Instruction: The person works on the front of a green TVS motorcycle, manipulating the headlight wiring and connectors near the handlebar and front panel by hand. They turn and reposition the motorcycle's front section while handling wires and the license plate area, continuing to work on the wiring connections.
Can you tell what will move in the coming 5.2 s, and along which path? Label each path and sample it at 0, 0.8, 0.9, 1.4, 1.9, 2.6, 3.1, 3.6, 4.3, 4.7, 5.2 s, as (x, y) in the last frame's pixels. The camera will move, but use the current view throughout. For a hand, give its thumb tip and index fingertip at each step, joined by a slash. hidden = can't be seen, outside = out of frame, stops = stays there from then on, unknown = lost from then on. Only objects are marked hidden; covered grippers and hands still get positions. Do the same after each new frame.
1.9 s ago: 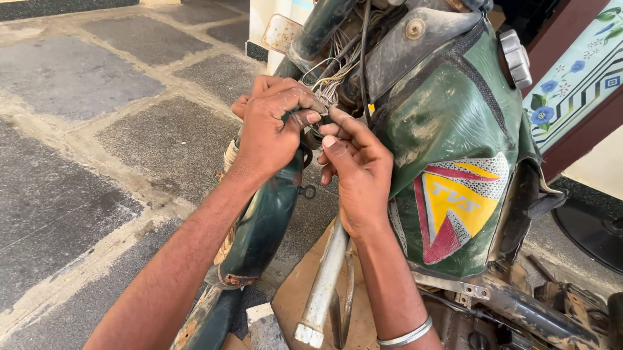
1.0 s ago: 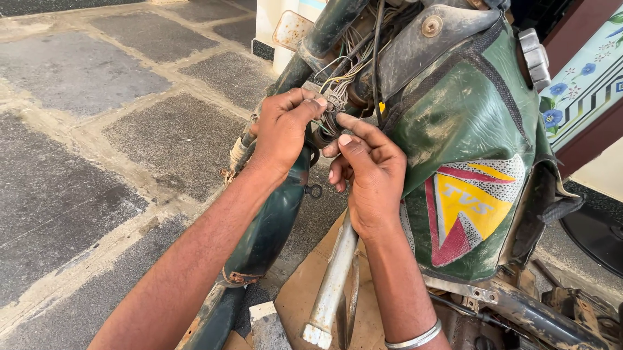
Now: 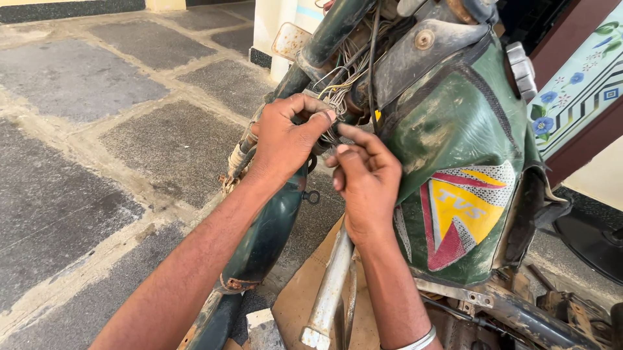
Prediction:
bundle of multicoloured wires: (336, 99) (336, 95) (338, 93) (336, 105) (336, 106) (343, 96) (334, 101) (342, 90) (344, 89) (338, 84) (335, 88)
motorcycle front section (fork, wheel, headlight and plate): (295, 81) (295, 81) (295, 81) (295, 81) (295, 81) (295, 81) (295, 81) (295, 81) (295, 81) (279, 86) (274, 86)
left hand: (331, 116)/(330, 115) (345, 123)/(332, 124) (345, 128)/(335, 120) (324, 106)/(319, 93) (324, 104)/(321, 103) (340, 57)/(326, 33) (317, 81)/(312, 75) (358, 90)/(300, 75) (370, 90)/(365, 113) (347, 88)/(352, 100) (341, 89)/(343, 116)
right hand: (340, 149)/(339, 126) (351, 146)/(350, 134) (352, 146)/(353, 127) (333, 145)/(351, 122) (311, 151)/(325, 125) (314, 145)/(333, 117) (312, 150)/(335, 120) (328, 153)/(345, 126) (338, 150)/(342, 129) (333, 150)/(336, 129) (357, 147)/(357, 130)

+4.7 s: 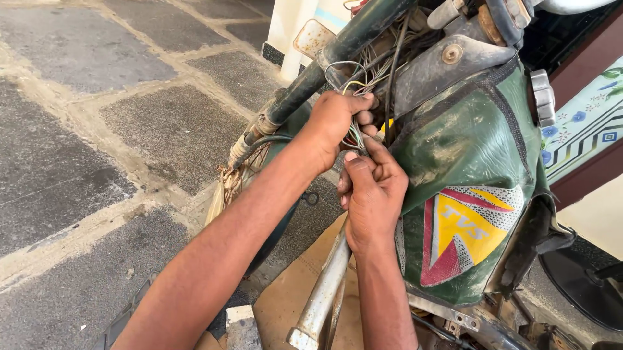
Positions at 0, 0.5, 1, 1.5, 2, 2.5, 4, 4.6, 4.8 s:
bundle of multicoloured wires: (362, 89) (358, 94) (354, 93) (362, 91) (366, 103) (384, 123) (352, 159) (352, 150) (351, 150)
motorcycle front section (fork, wheel, headlight and plate): (310, 83) (306, 83) (301, 86) (299, 83) (304, 88) (304, 88) (293, 94) stops
left hand: (370, 95)/(373, 107) (364, 95)/(362, 122) (359, 102)/(353, 117) (364, 108)/(353, 120) (389, 125)/(341, 106) (382, 109)/(379, 56) (376, 119)/(377, 60) (376, 114)/(387, 40) (376, 114)/(385, 33)
right hand: (349, 155)/(354, 135) (374, 155)/(376, 138) (383, 165)/(388, 145) (363, 161)/(361, 143) (349, 161)/(349, 146) (355, 163)/(352, 150) (341, 173)/(353, 147) (339, 174)/(358, 143) (339, 174)/(358, 143)

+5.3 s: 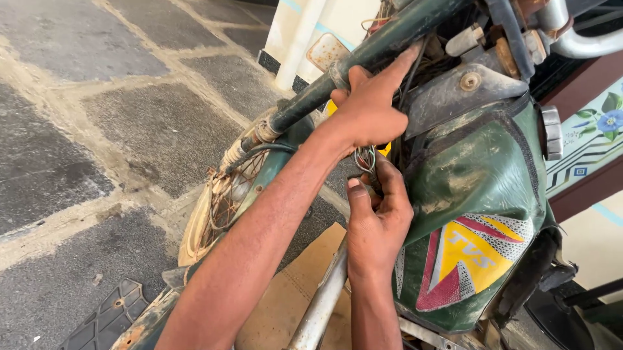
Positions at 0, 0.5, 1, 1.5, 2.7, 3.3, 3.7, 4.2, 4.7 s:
bundle of multicoloured wires: (366, 157) (367, 161) (385, 112) (383, 151) stops
motorcycle front section (fork, wheel, headlight and plate): (319, 92) (316, 90) (352, 98) (352, 98) (315, 93) (310, 98) (301, 110) (303, 129) (304, 134)
left hand: (384, 126)/(418, 43) (393, 121)/(410, 46) (398, 127)/(378, 83) (386, 95)/(349, 43) (305, 122)/(288, 98) (300, 125)/(278, 109) (292, 139)/(265, 112) (298, 153)/(264, 127) (303, 158)/(272, 136)
right hand: (352, 183)/(372, 156) (353, 182)/(372, 157) (365, 184)/(377, 161) (380, 210)/(373, 198) (346, 247)/(336, 251) (352, 248)/(340, 252) (349, 248)/(337, 254) (360, 250)/(343, 252) (368, 246)/(351, 247)

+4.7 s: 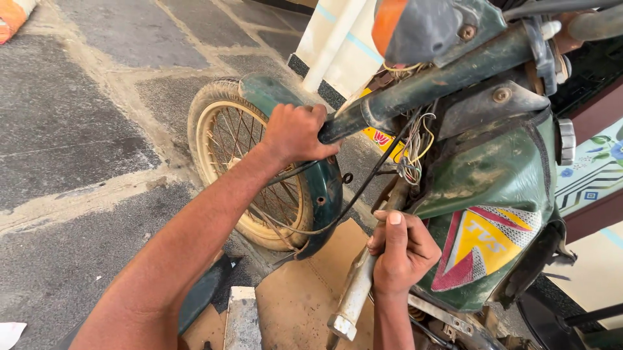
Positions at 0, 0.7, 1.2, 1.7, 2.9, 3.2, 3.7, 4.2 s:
motorcycle front section (fork, wheel, headlight and plate): (346, 122) (357, 170) (348, 164) stops
black sleeved cable: hidden hidden hidden hidden hidden (368, 99) (379, 134) (404, 147)
left hand: (339, 145)/(314, 123) (354, 192)/(332, 169) (374, 126)/(371, 124) (390, 110)/(396, 105) (356, 79)/(358, 66) (355, 102)/(362, 93) (371, 151)/(379, 141) (407, 155)/(408, 148)
right hand: (397, 215)/(381, 217) (410, 224)/(389, 228) (413, 221)/(390, 225) (417, 223)/(391, 224) (417, 226)/(392, 225) (419, 224)/(394, 223) (388, 193)/(380, 195) (396, 177)/(393, 177)

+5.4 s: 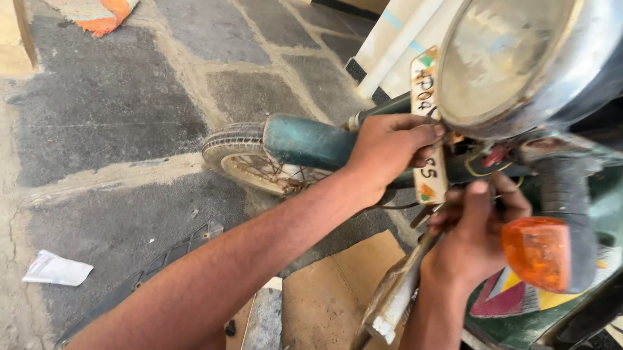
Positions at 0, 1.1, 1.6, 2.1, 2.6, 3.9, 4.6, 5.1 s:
left hand: (439, 128)/(442, 133) (444, 91)/(455, 92) (445, 101)/(455, 93) (448, 104)/(459, 87) (445, 107)/(455, 103) (440, 105)/(449, 101) (437, 101)/(442, 99) (443, 128)/(447, 129)
right hand: (483, 183)/(499, 178) (461, 167)/(463, 177) (465, 168)/(464, 176) (461, 169)/(459, 175) (458, 166)/(457, 174) (453, 172)/(452, 177) (458, 175)/(460, 185) (466, 179)/(457, 186)

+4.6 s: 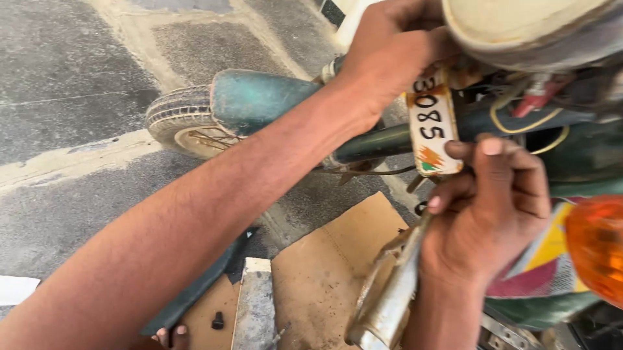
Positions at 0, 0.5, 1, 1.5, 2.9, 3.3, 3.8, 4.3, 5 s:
left hand: (462, 31)/(469, 28) (472, 73)/(475, 75) (481, 71)/(492, 40) (481, 53)/(496, 35) (438, 2)/(441, 22) (444, 8)/(448, 27) (462, 12)/(462, 37) (463, 22)/(462, 43) (464, 17)/(468, 39)
right hand: (494, 143)/(496, 157) (502, 148)/(488, 158) (506, 140)/(492, 144) (497, 140)/(486, 145) (498, 134)/(484, 143) (495, 131)/(482, 138) (489, 134)/(481, 137) (489, 135)/(483, 137) (489, 136)/(481, 148)

